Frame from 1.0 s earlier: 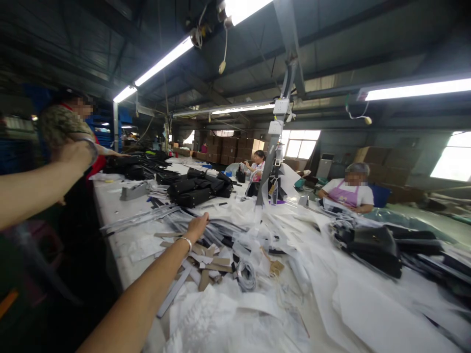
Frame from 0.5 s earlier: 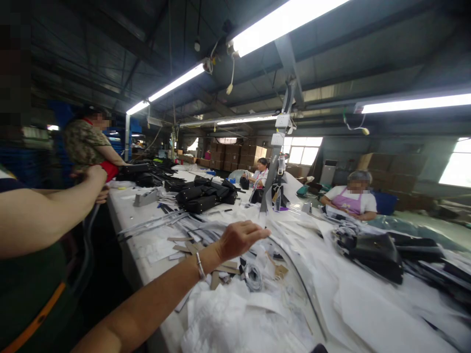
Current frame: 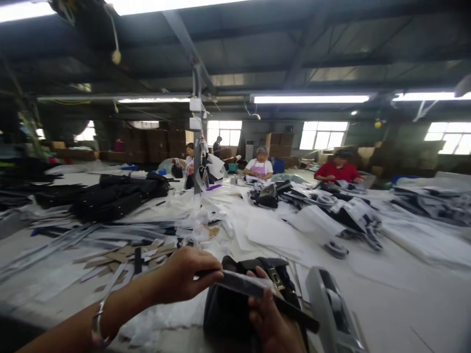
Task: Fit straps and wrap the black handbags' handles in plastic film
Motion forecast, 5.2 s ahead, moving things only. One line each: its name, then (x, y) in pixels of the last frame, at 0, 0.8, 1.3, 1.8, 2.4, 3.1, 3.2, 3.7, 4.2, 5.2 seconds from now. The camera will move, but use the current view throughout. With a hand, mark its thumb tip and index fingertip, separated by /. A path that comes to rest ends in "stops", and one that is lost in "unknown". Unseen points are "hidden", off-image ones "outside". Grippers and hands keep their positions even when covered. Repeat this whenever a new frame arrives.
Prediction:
black strap in clear plastic sleeve: (247, 285) (258, 308) (265, 309) (263, 338) outside outside outside (273, 337) (288, 263) (281, 274)
left hand: (219, 276)/(219, 279) (208, 299)/(211, 288) unknown
right hand: (265, 287)/(257, 275) (385, 341)/(357, 330) (388, 339)/(352, 329) (349, 338)/(317, 337) outside outside outside (286, 343)/outside (292, 285)/(286, 272) (295, 293)/(291, 281)

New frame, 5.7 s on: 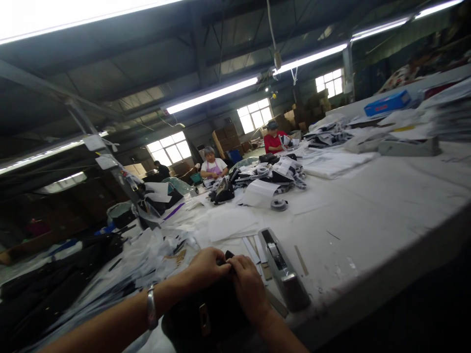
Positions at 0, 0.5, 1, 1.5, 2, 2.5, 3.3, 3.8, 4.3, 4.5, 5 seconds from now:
black strap in clear plastic sleeve: (221, 263) (221, 262) (224, 262) (225, 263) (224, 263) (224, 265) (222, 263) (224, 263) (223, 272) (225, 269) (227, 272)
black handbag with gold clasp: (206, 314) (207, 310) (206, 308) (207, 311) (207, 307) (209, 308) (208, 306) (213, 304) (216, 305) (217, 305) (213, 307)
left hand: (229, 263)/(225, 269) (228, 264)/(223, 272) (227, 263)/(219, 273) (228, 267)/(223, 274) (226, 265)/(222, 274) (228, 263)/(227, 272) (225, 264)/(226, 263) (224, 268)/(232, 259) (228, 279)/(233, 266) (231, 274)/(233, 266) (224, 280)/(224, 272)
right hand: (234, 270)/(225, 264) (230, 275)/(229, 265) (231, 275)/(231, 266) (230, 276)/(230, 267) (230, 277)/(230, 267) (231, 273)/(226, 262) (230, 273)/(226, 262) (233, 273)/(228, 265) (232, 268)/(231, 269) (235, 264)/(233, 270) (270, 246)/(266, 249)

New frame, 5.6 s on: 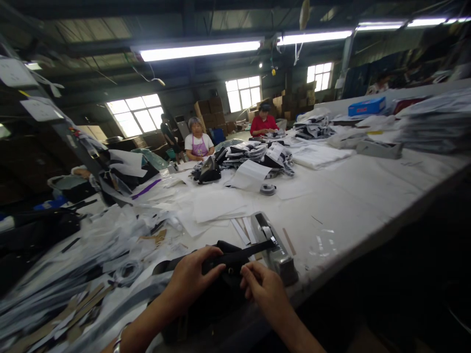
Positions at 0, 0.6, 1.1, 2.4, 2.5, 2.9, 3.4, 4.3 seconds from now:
black strap in clear plastic sleeve: (228, 259) (231, 254) (234, 252) (234, 262) (233, 263) (232, 261) (232, 264) (212, 256)
black handbag with gold clasp: (206, 296) (208, 296) (214, 293) (217, 284) (216, 285) (214, 284) (215, 284) (204, 287)
left hand: (221, 265)/(222, 255) (227, 254)/(218, 261) (233, 255)/(229, 252) (229, 264)/(228, 263) (230, 264)/(228, 262) (229, 265)/(227, 262) (228, 266)/(230, 259) (207, 253)/(211, 243)
right hand: (242, 265)/(240, 278) (238, 248)/(236, 261) (237, 254)/(233, 259) (237, 263)/(237, 265) (236, 264)/(238, 269) (234, 264)/(239, 269) (233, 266)/(237, 270) (229, 266)/(224, 248)

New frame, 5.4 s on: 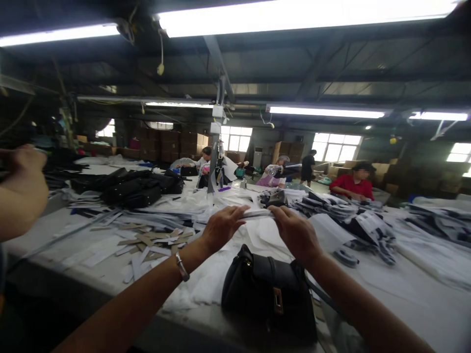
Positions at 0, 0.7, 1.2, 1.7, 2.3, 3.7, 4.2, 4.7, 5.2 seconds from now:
black strap in clear plastic sleeve: (256, 213) (226, 215) (208, 185) (255, 207) (336, 244) (266, 261) (262, 263) (261, 243) (252, 232)
black handbag with gold clasp: (269, 297) (269, 297) (269, 297) (269, 297) (271, 301) (262, 308) (263, 311) (279, 324) (276, 323)
left hand: (241, 222)/(248, 209) (160, 169)/(164, 163) (155, 108)/(161, 110) unknown
right hand: (276, 217)/(269, 207) (302, 265)/(297, 243) (237, 216)/(230, 216) (258, 178)/(239, 151) (350, 185)/(341, 190) (278, 273)/(275, 283) (272, 274)/(271, 290) (266, 248)/(260, 256) (258, 235)/(258, 238)

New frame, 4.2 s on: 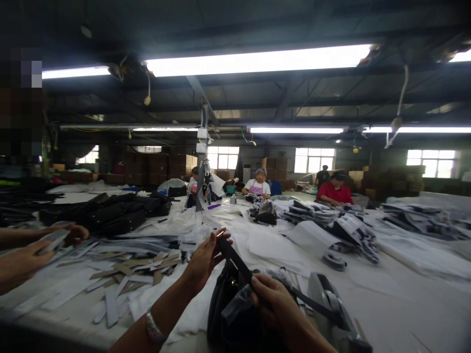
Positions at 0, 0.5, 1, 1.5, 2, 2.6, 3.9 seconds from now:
black strap in clear plastic sleeve: (243, 268) (240, 247) (231, 238) (252, 235) (268, 260) (280, 262) (266, 277)
black handbag with gold clasp: (243, 316) (255, 322) (252, 321) (247, 326) (256, 318) (256, 326) (252, 334)
left hand: (216, 232)/(225, 229) (236, 238)/(240, 236) (237, 235)/(242, 240) (250, 251)/(250, 242) (249, 272)/(255, 254) (254, 273)/(250, 273) (253, 283)/(251, 282)
right hand: (251, 277)/(253, 296) (242, 249)/(240, 260) (236, 239)/(237, 243) (267, 202)/(259, 206) (259, 254)/(255, 251) (277, 254)/(266, 257) (274, 267)/(269, 269)

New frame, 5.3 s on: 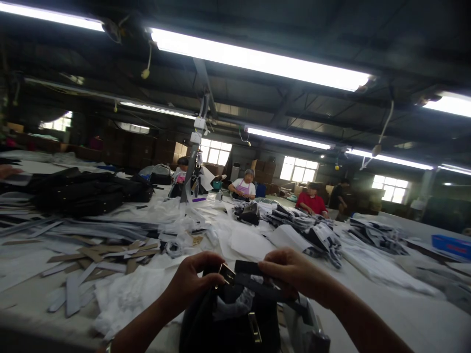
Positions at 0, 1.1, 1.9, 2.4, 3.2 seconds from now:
black strap in clear plastic sleeve: (247, 277) (224, 258) (220, 254) stops
left hand: (225, 277)/(224, 263) (180, 261)/(177, 257) (228, 262)/(226, 259) (207, 277)/(208, 271) (213, 263)/(214, 255)
right hand: (256, 262)/(267, 281) (244, 264)/(241, 254) (233, 252)/(226, 244) (241, 257)/(232, 242) (230, 251)/(233, 261)

